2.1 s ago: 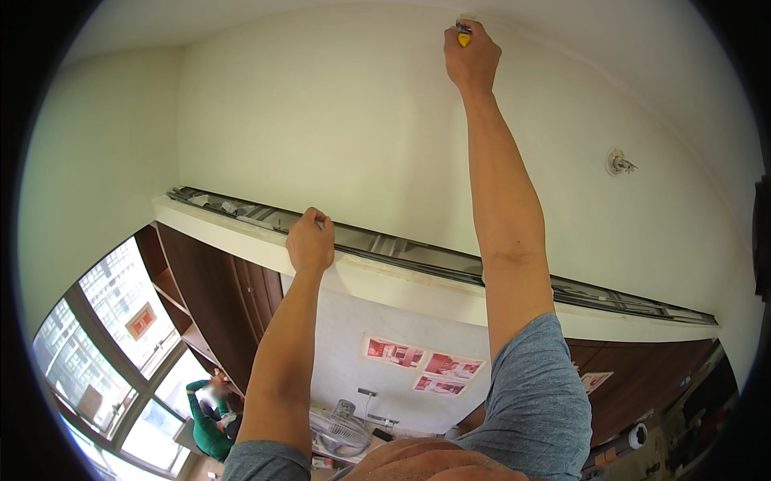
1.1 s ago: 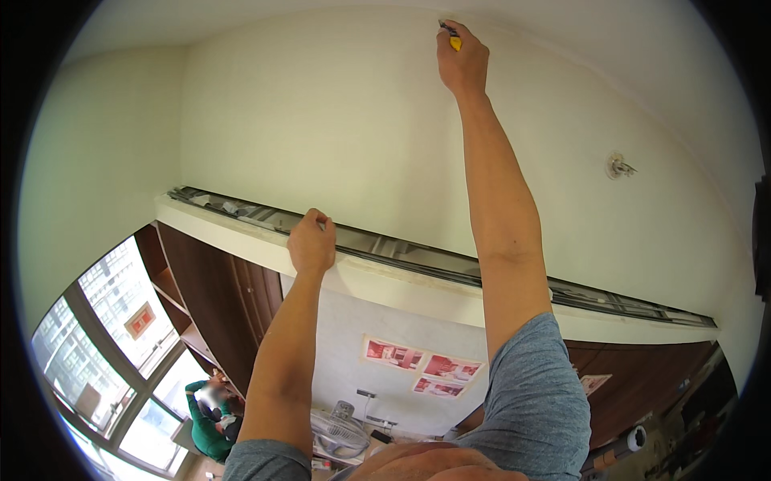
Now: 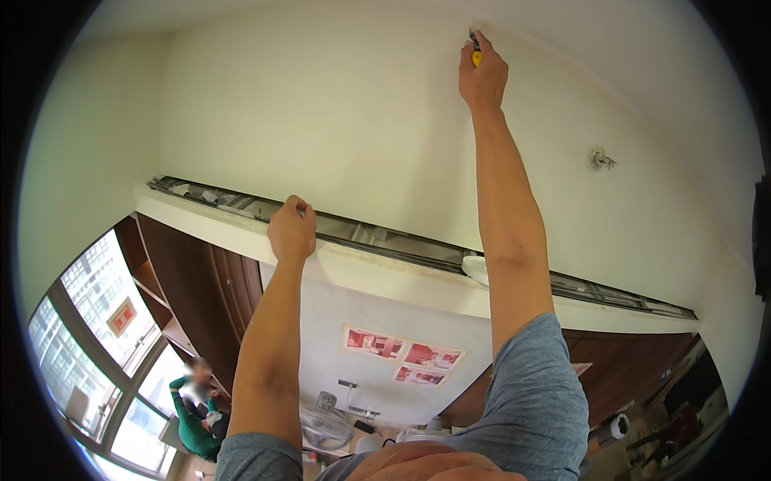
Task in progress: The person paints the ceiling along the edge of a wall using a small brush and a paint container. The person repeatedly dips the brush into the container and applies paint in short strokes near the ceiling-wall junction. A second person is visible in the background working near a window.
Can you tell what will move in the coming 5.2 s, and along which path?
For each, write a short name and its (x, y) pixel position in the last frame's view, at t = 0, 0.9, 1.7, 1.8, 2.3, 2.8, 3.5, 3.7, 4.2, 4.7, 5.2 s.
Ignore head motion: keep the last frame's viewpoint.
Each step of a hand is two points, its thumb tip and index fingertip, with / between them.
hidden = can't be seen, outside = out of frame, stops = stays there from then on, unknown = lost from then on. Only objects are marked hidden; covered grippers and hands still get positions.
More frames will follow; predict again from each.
small paintbrush with yellow and blue handle: (475, 44) (429, 35) (578, 335) (578, 342) (583, 346) (582, 349) (580, 349) (581, 347) (580, 346) (578, 348) (586, 351)
left hand: (308, 208)/(304, 211) (311, 208)/(307, 211) (308, 203)/(302, 204) (303, 204)/(297, 204) (288, 200)/(280, 199) (368, 214)/(360, 208) (458, 266)/(454, 256) (456, 267)/(454, 257) (465, 283)/(462, 277) (452, 316)/(457, 303) (382, 213)/(378, 211)
right hand: (466, 44)/(476, 35) (414, 36)/(423, 25) (577, 344)/(577, 332) (577, 350)/(576, 337) (580, 360)/(579, 348) (581, 362)/(578, 350) (580, 358)/(577, 349) (580, 357)/(578, 348) (580, 357)/(577, 349) (578, 357)/(576, 349) (585, 352)/(585, 340)

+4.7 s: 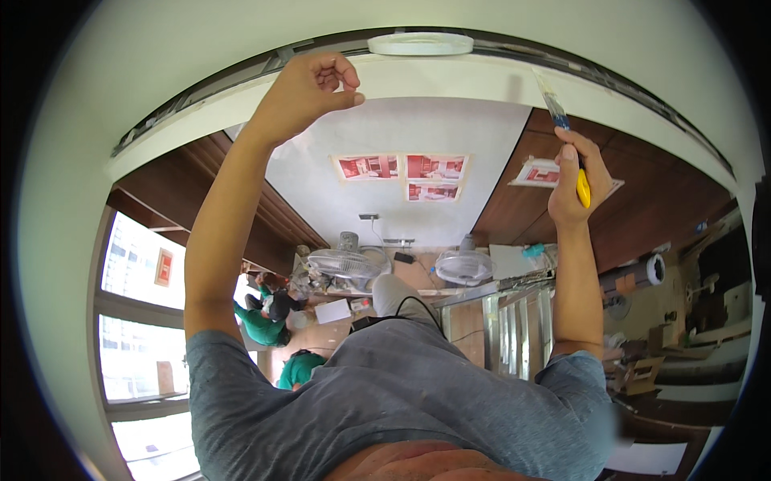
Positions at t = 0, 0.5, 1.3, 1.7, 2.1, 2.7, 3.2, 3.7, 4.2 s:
small paintbrush with yellow and blue handle: (564, 130) (578, 137) (467, 4) (436, 9) (438, 20) (446, 13) (452, 19) outside hidden
left hand: (355, 101)/(359, 85) (259, 36)/(259, 37) (270, 45)/(269, 64) (271, 45)/(271, 64) (271, 46)/(271, 64) (274, 45)/(274, 62) (280, 44)/(279, 62) (237, 54)/(238, 68) (228, 61)/(233, 76)
right hand: (565, 144)/(560, 132) (576, 138)/(573, 119) outside/(463, 7) (429, 2)/(438, 10) (430, 15)/(440, 22) (439, 7)/(448, 17) (454, 26)/(447, 25) outside unknown

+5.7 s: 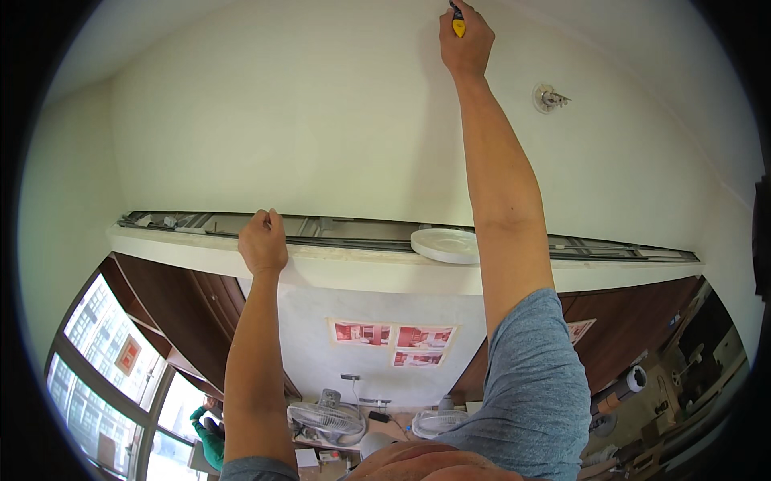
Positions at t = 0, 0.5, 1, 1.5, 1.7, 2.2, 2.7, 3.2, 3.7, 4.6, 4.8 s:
small paintbrush with yellow and blue handle: (457, 16) (458, 9) (460, 6) (461, 6) (459, 6) (455, 4) (451, 3) (448, 2) (444, 2) (436, 1) (435, 0)
right hand: (450, 10)/outside (452, 4)/outside (448, 4)/outside (450, 3)/outside (448, 2)/outside (444, 1)/outside outside outside unknown

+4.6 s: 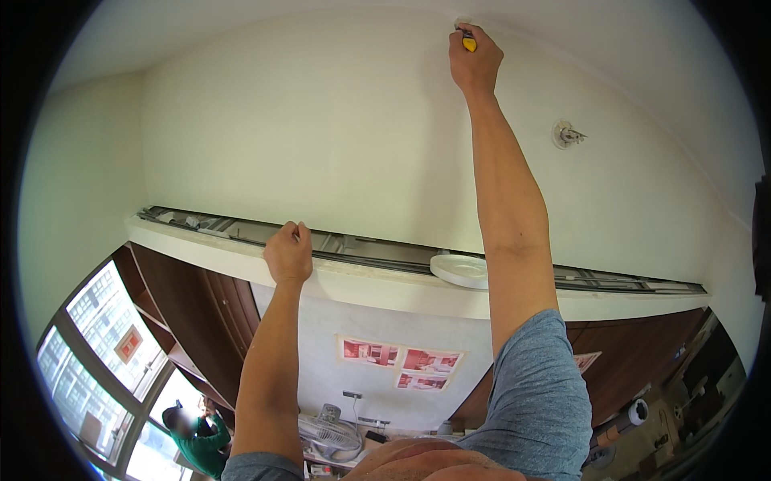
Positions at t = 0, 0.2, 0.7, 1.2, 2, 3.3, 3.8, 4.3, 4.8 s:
small paintbrush with yellow and blue handle: (466, 36) (465, 35) (462, 34) (458, 34) (454, 31) (446, 30) (443, 30) (440, 29) (452, 43)
right hand: (456, 32)/(459, 28) (455, 31)/(458, 28) (451, 31)/(454, 27) (449, 30)/(452, 25) (444, 28)/(447, 23) (436, 29)/(438, 25) (434, 28)/(435, 24) (431, 28)/(432, 24) (444, 39)/(446, 30)

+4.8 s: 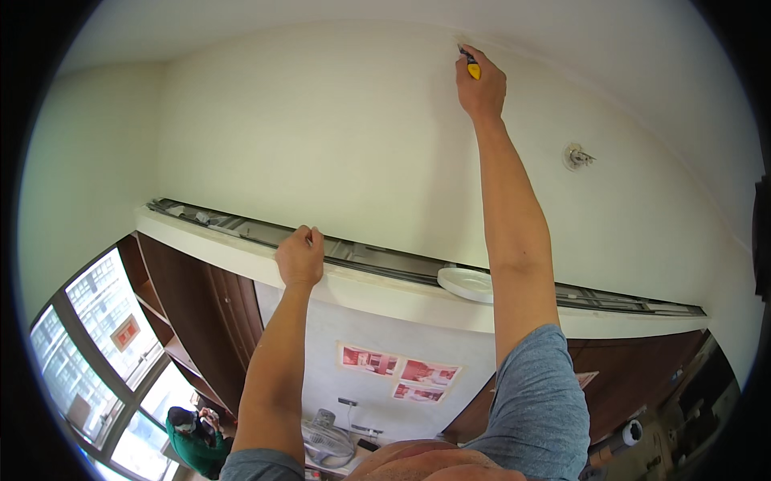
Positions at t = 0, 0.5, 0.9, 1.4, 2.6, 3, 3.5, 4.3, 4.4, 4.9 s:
small paintbrush with yellow and blue handle: (470, 60) (498, 69) (518, 77) (497, 67) (516, 75) (508, 264) (522, 379) (485, 402) (482, 401) (479, 408)
left hand: (315, 228)/(310, 243) (313, 228)/(308, 243) (313, 227)/(309, 243) (313, 228)/(309, 243) (314, 228)/(309, 243) (311, 228)/(305, 243) (324, 258)/(328, 266) (514, 435)/(517, 419) (511, 434)/(514, 419) (498, 431)/(503, 423)
right hand: (463, 56)/(465, 48) (491, 65)/(494, 60) (511, 73)/(515, 67) (487, 64)/(491, 57) (508, 70)/(513, 64) (507, 279)/(499, 263) (515, 395)/(514, 385) (499, 426)/(493, 413) (496, 424)/(490, 413) (490, 430)/(483, 419)

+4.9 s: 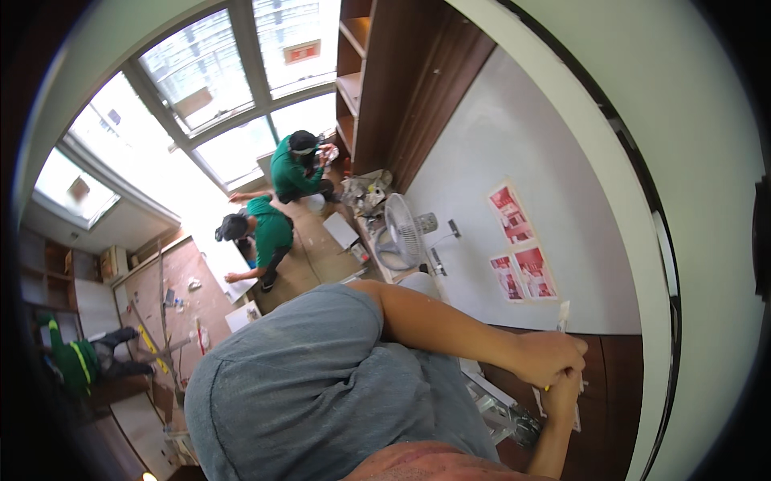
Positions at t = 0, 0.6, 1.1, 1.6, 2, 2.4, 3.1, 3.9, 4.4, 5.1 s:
small paintbrush with yellow and blue handle: (558, 343) (543, 346) (553, 337) (549, 333) (556, 336) (567, 335) (567, 335) (567, 337) (559, 337) (645, 373)
left hand: (553, 377)/(563, 376) (549, 365)/(560, 368) (556, 358)/(568, 361) (554, 356)/(562, 359) (553, 344)/(565, 351) unknown
right hand: (541, 368)/(549, 354) (532, 372)/(534, 363) (540, 361)/(542, 354) (534, 363)/(538, 358) (540, 356)/(544, 351) (547, 348)/(551, 346) (547, 349)/(551, 345) (550, 348)/(551, 346) (543, 349)/(544, 346) (641, 375)/(649, 367)

